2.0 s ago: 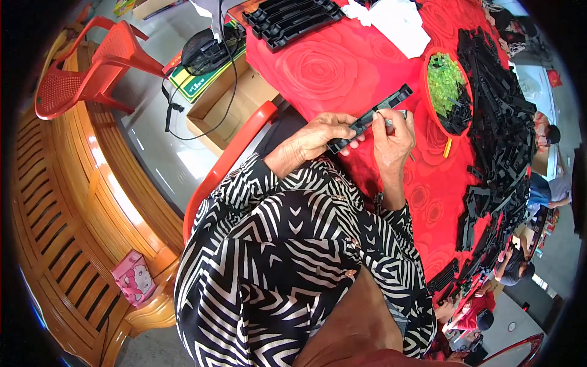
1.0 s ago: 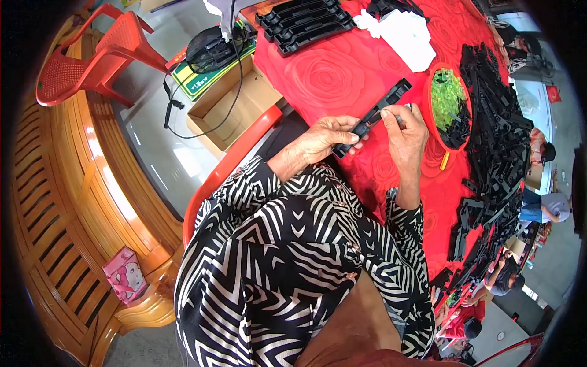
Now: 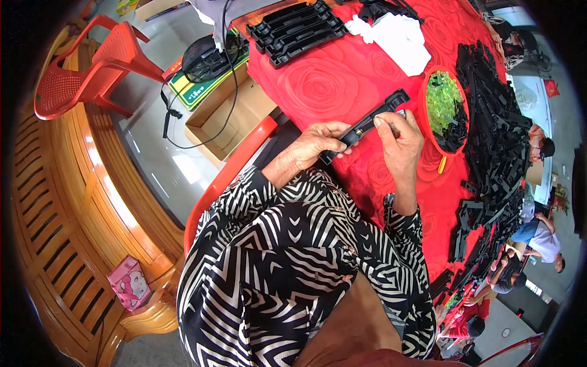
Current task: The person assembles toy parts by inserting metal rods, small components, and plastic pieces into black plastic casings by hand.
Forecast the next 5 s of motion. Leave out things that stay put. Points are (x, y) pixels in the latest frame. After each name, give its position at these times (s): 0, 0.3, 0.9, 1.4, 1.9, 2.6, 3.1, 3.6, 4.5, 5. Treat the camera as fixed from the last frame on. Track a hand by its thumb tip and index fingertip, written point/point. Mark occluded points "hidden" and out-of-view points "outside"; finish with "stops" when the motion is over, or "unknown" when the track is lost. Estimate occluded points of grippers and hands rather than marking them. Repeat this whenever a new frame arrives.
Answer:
long black plastic casing: (365, 125) (363, 124) (363, 125) (360, 119) (343, 109) (341, 105) (352, 104) (372, 107) (381, 122) (391, 122)
left hand: (345, 147)/(356, 133) (343, 145)/(353, 132) (345, 144)/(354, 132) (340, 139)/(351, 129) (326, 129)/(334, 119) (322, 125)/(332, 115) (338, 116)/(340, 112) (357, 116)/(349, 116) (355, 133)/(350, 129) (364, 137)/(361, 132)
right hand: (380, 121)/(382, 117) (371, 122)/(372, 120) (370, 122)/(374, 121) (368, 116)/(371, 116) (349, 105)/(351, 104) (350, 103)/(354, 103) (361, 102)/(363, 101) (379, 112)/(384, 112) (380, 130)/(385, 127) (385, 133)/(392, 131)

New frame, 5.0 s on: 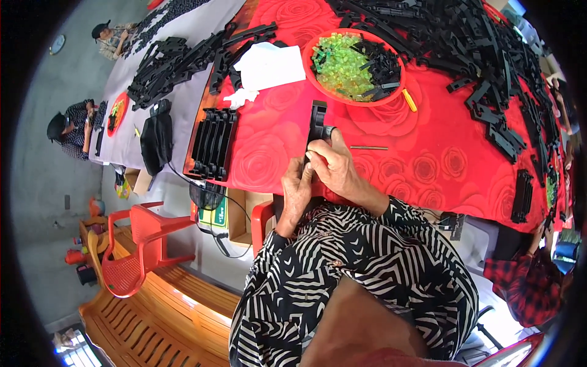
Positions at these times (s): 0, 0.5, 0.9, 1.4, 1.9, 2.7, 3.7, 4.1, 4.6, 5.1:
long black plastic casing: (315, 136) (312, 137) (311, 137) (306, 140) (304, 139) (335, 126) (338, 122) (334, 121) (336, 120) (344, 125)
left hand: (312, 164)/(310, 161) (309, 166)/(309, 165) (308, 165)/(309, 168) (307, 165)/(308, 163) (305, 163)/(307, 166) (332, 143)/(331, 143) (335, 143)/(335, 140) (332, 138)/(331, 140) (330, 140)/(325, 145) (337, 148)/(327, 150)
right hand: (311, 154)/(312, 147) (308, 156)/(308, 147) (309, 152)/(309, 144) (309, 156)/(307, 148) (309, 152)/(304, 147) (334, 134)/(336, 127) (341, 123)/(345, 118) (336, 125)/(340, 119) (346, 116)/(364, 92) (342, 133)/(352, 109)

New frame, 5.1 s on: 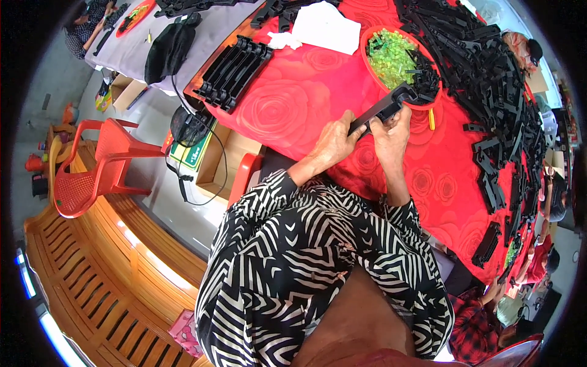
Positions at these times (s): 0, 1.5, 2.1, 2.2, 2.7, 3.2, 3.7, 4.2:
long black plastic casing: (378, 111) (372, 115) (368, 120) (369, 121) (372, 126) (358, 137) (355, 108) (340, 106)
left hand: (361, 128)/(351, 126) (357, 130)/(354, 128) (358, 132)/(356, 136) (359, 133)/(357, 136) (357, 138)/(352, 139) (346, 143)/(342, 134) (344, 122)/(337, 105) (341, 116)/(344, 116)
right hand: (373, 116)/(392, 101) (368, 117)/(383, 107) (401, 115)/(414, 106) (399, 116)/(412, 105) (399, 117)/(422, 105) (369, 140)/(369, 124) (368, 120)/(372, 116) (349, 121)/(354, 119)

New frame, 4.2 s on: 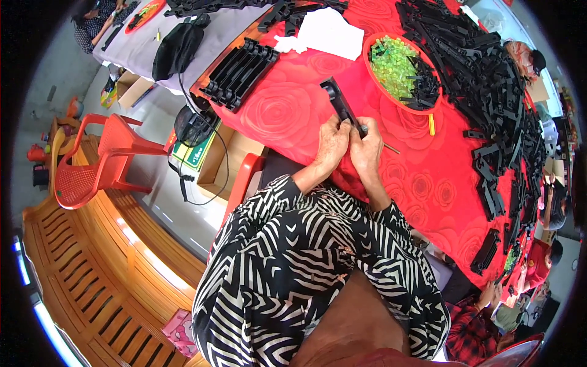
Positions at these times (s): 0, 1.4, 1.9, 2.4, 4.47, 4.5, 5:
long black plastic casing: (344, 110) (303, 144) (307, 145) (308, 149) stops
thin metal rod: (389, 147) hidden (314, 128) (304, 135) stops
left hand: (344, 120)/(348, 121) (302, 148)/(308, 157) (305, 150)/(311, 158) (308, 150)/(313, 158) (311, 154)/(315, 157) stops
right hand: (352, 125)/(357, 123) (380, 136)/(381, 134) (339, 87)/(328, 81) (317, 102)/(307, 93) (318, 105)/(306, 103) (318, 105)/(305, 103) (312, 107)/(301, 110)

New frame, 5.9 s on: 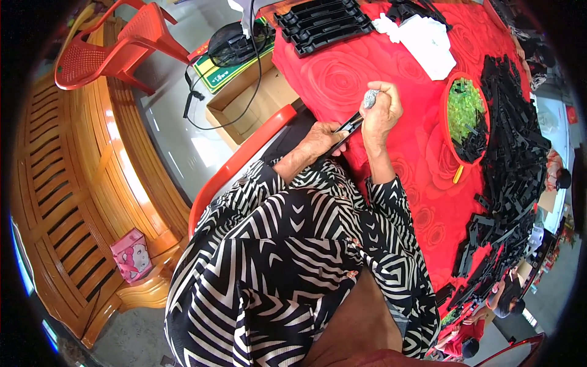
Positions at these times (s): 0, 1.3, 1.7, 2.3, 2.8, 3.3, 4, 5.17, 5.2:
long black plastic casing: (347, 129) (348, 132) (348, 132) (360, 124) (394, 148) (399, 140) (396, 118) (419, 157) (421, 159)
thin metal rod: (359, 120) (357, 120) (379, 135) (406, 155) (423, 169) (423, 169) (423, 169) hidden hidden
left hand: (347, 132)/(349, 138) (349, 135)/(349, 142) (350, 135)/(348, 142) (354, 130)/(355, 139) (381, 153)/(380, 155) (380, 123)/(391, 100) (398, 127)/(400, 128) (398, 162)/(407, 151) (399, 164)/(408, 153)
right hand: (381, 94)/(370, 87) (381, 92)/(370, 88) (371, 89)/(361, 88) (431, 142)/(430, 130) (433, 153)/(444, 140) (415, 156)/(427, 146) (393, 151)/(411, 155) (485, 154)/(459, 135) (484, 157)/(459, 139)

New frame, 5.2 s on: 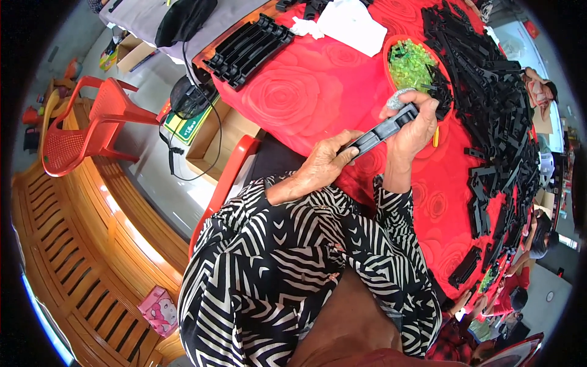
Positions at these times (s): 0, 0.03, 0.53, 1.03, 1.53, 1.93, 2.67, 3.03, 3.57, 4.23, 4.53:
long black plastic casing: (374, 137) (376, 137) (378, 143) (375, 137) (373, 138) (370, 140) (363, 134) (365, 136) (373, 142) (324, 134) (314, 136)
left hand: (358, 150)/(364, 135) (359, 151)/(365, 137) (359, 153)/(357, 153) (362, 148)/(352, 153) (363, 146)/(347, 153) (361, 146)/(349, 156) (362, 137)/(350, 153) (357, 140)/(349, 152) (362, 147)/(355, 156) (318, 139)/(311, 149) (309, 142)/(301, 154)
right hand: (438, 103)/(405, 96) (439, 106)/(406, 101) (440, 116)/(416, 114) (428, 107)/(408, 107) (418, 109)/(403, 110) (416, 112)/(399, 114) (400, 103)/(384, 105) (408, 106)/(391, 109) (419, 117)/(402, 119) (415, 136)/(411, 133) (388, 140)/(390, 135)

